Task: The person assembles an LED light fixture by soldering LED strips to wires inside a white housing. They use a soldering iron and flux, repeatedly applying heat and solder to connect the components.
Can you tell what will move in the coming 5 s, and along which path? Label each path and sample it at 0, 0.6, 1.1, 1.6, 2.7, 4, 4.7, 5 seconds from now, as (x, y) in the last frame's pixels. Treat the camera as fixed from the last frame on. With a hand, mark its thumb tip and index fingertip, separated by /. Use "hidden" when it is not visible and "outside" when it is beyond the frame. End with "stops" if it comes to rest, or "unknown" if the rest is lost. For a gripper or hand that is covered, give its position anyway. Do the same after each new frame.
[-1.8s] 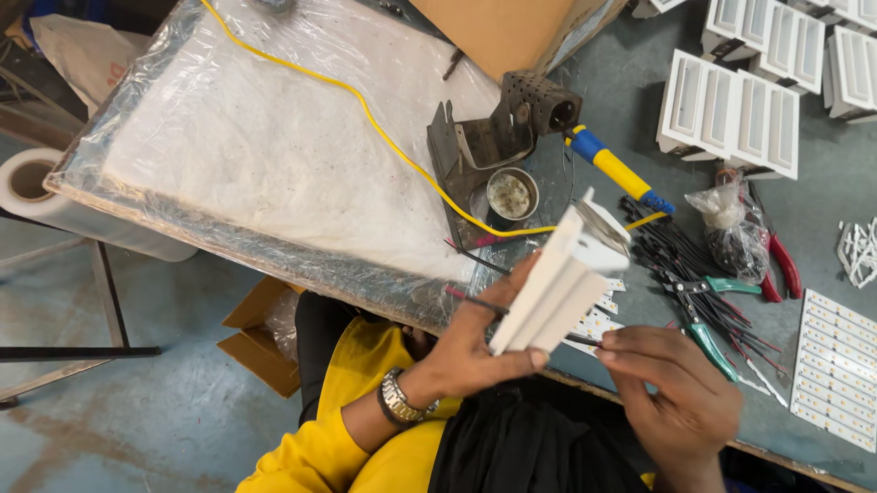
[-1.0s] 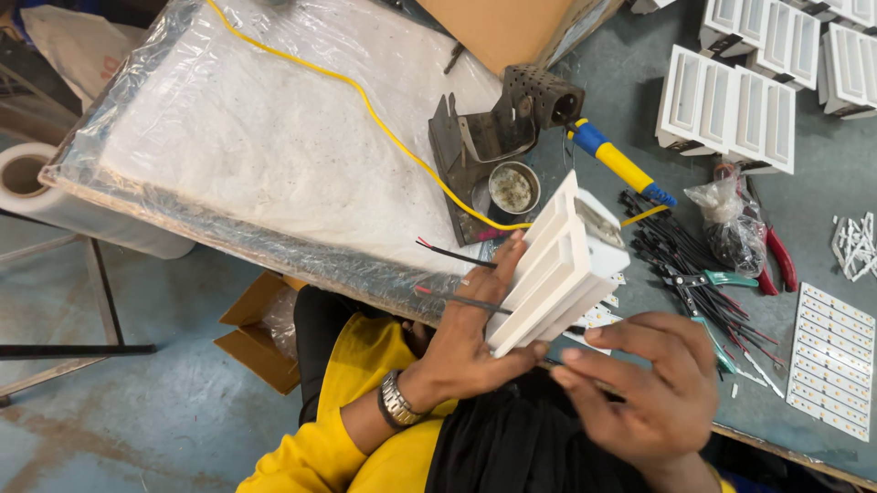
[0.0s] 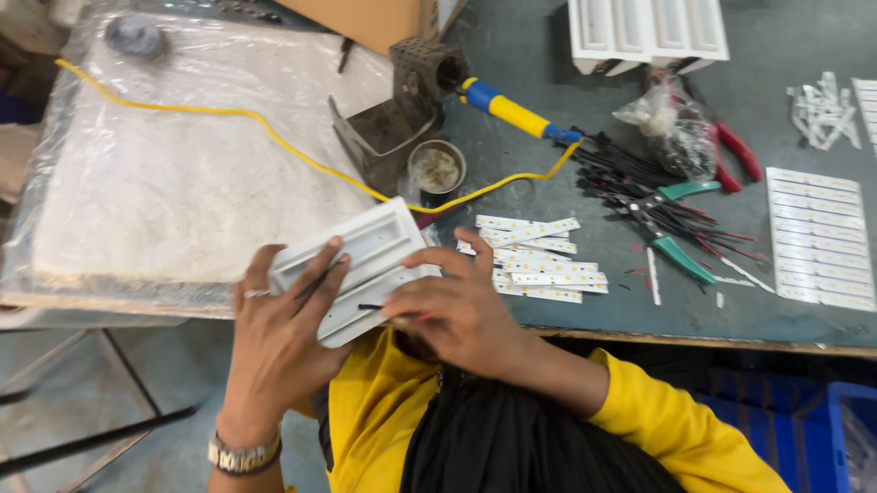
white light fixture housing: (354, 271) (371, 299) (346, 279) (344, 289) stops
black wire with red tip: (384, 310) (391, 308) (351, 272) (369, 245) (395, 277) (396, 285) (388, 292) (399, 296)
round metal flux tin: (436, 168) (436, 168) (436, 168) (436, 168) (436, 168) (436, 168) (459, 179) (440, 258)
left hand: (343, 332)/(345, 259) (343, 342)/(362, 282) (294, 297)/(330, 237) (377, 259)/(358, 234) (406, 277)/(406, 264) (416, 279)/(413, 277) (407, 282)/(407, 280) (413, 287)/(412, 294)
right hand: (398, 323)/(389, 310) (417, 298)/(412, 286) (379, 271)/(375, 260) (377, 239)/(372, 228) (433, 260)/(423, 258) (464, 197)/(475, 156) (458, 224)/(483, 158) (461, 302)/(474, 227)

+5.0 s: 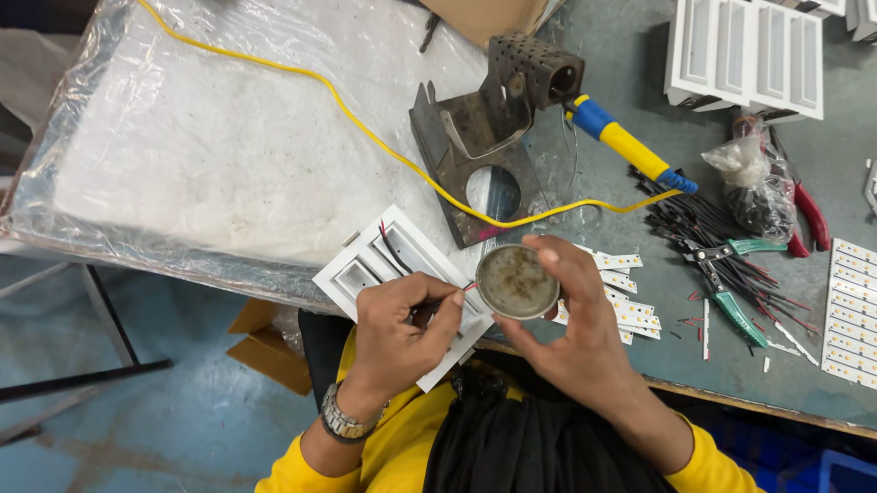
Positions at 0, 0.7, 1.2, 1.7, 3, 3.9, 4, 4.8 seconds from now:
round metal flux tin: (517, 281) (503, 295) (498, 298) (495, 299) (496, 296) (493, 299) (495, 297) (539, 182)
left hand: (455, 293)/(452, 300) (467, 301)/(452, 308) (471, 302)/(453, 310) (471, 299)/(454, 305) (473, 298)/(455, 306) (471, 297)/(454, 305) (474, 297)/(457, 303) (456, 289)/(449, 281)
right hand: (500, 316)/(546, 249) (499, 334)/(525, 286) (498, 337)/(519, 287) (498, 340)/(515, 289) (496, 338)/(522, 271) (493, 338)/(520, 269) (496, 337)/(523, 266) (519, 213)/(576, 127)

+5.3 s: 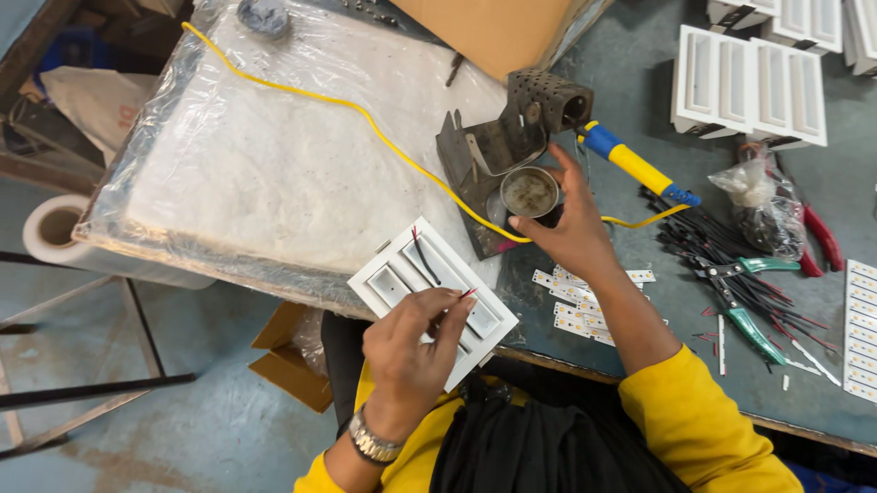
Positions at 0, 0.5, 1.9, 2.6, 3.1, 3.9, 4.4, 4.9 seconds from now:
black wire with red tip: (449, 304) (445, 300) (398, 335) (405, 321) (407, 306) (404, 279) (409, 285) (413, 287)
white LED strip: hidden hidden (605, 336) (595, 326) (621, 314) (474, 323) stops
left hand: (465, 298)/(451, 293) (459, 288)/(449, 292) (435, 366)/(427, 361) (443, 359)/(445, 353) (441, 339)/(440, 333) (437, 334)/(432, 326) (440, 351)/(439, 339) (447, 350)/(443, 341)
right hand: (512, 223)/(553, 145) (502, 222)/(540, 146) (629, 357)/(633, 333) (630, 339)/(625, 317) (670, 335)/(672, 312) (497, 322)/(483, 298) stops

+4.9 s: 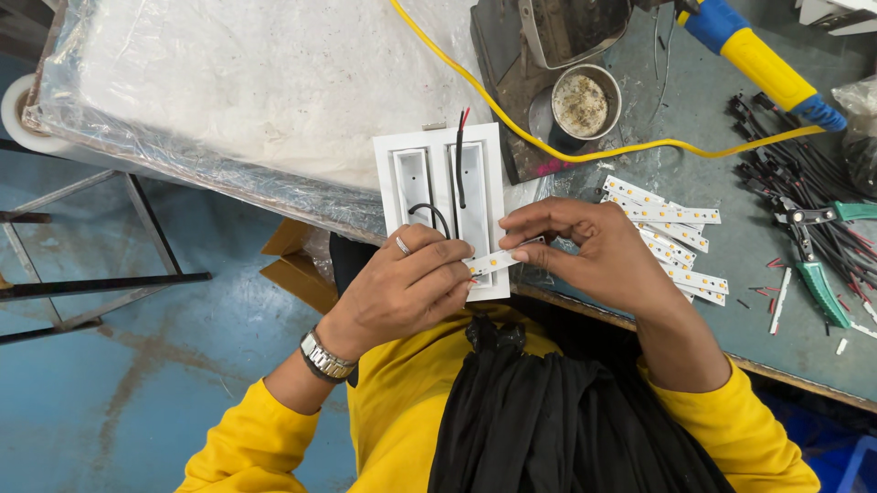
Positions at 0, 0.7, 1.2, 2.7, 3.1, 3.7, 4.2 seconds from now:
yellow and blue soldering iron: (750, 52) (750, 52) (750, 52) (812, 31) outside outside outside
left hand: (467, 283)/(464, 274) (468, 283)/(459, 282) (464, 283)/(458, 281) (460, 284)/(461, 272) (459, 285)/(460, 273) (455, 279)/(450, 277) (451, 273)/(447, 269)
right hand: (520, 253)/(508, 227) (521, 253)/(507, 218) (521, 255)/(506, 220) (720, 7)/(722, 6) (876, 39)/(846, 45) outside outside

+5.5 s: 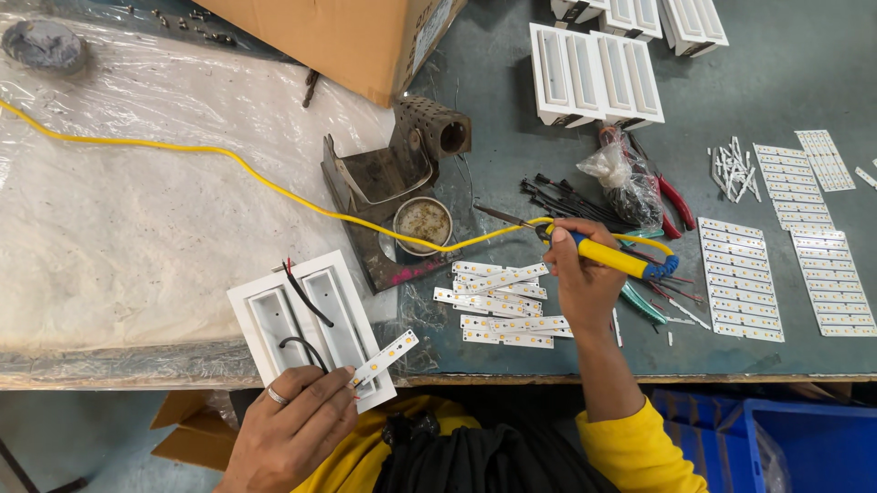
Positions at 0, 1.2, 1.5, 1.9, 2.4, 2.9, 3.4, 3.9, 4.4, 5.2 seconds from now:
black wire with red tip: (304, 342) (308, 328) (311, 322) (314, 319) (313, 319) (311, 324) (311, 328) (311, 326) (313, 323) (311, 318)
white LED strip: (384, 359) (394, 347) (394, 345) (395, 347) (394, 337) (386, 331) stops
yellow and blue soldering iron: (592, 251) (676, 294) (616, 321) (582, 323) (496, 365) (447, 374) (448, 376) (452, 378) (583, 354) (578, 364)
left hand: (351, 405)/(347, 388) (356, 391)/(354, 381) (359, 389)/(358, 373) (352, 395)/(355, 379) (361, 388)/(360, 373) (357, 396)/(356, 383) (368, 394)/(353, 388) (369, 394)/(357, 386) (370, 389)/(358, 383) (359, 390)/(357, 373)
right hand: (559, 232)/(559, 225) (671, 289)/(655, 292) (592, 327)/(594, 310) (553, 327)/(548, 318) (467, 372)/(467, 361) (411, 358)/(416, 366) (414, 359)/(415, 371) (417, 364)/(423, 370) (555, 349)/(578, 307) (543, 365)/(542, 348)

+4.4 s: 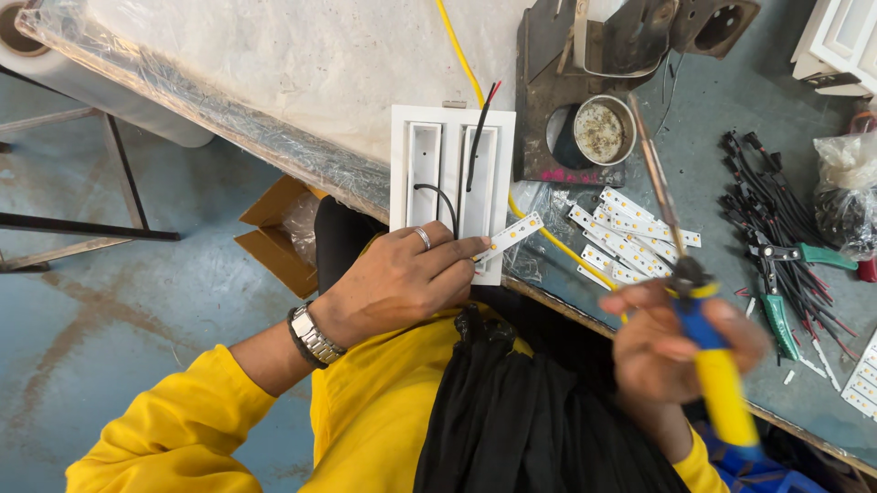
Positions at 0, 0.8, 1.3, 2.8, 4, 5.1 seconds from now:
yellow and blue soldering iron: (713, 353) (698, 360) (683, 355) (697, 368) (686, 367) (681, 365)
right hand: (679, 334)/(736, 305) (657, 342)/(658, 326) (632, 334)/(639, 317) (641, 343)/(650, 324) (631, 341)/(640, 322) (626, 342)/(633, 321)

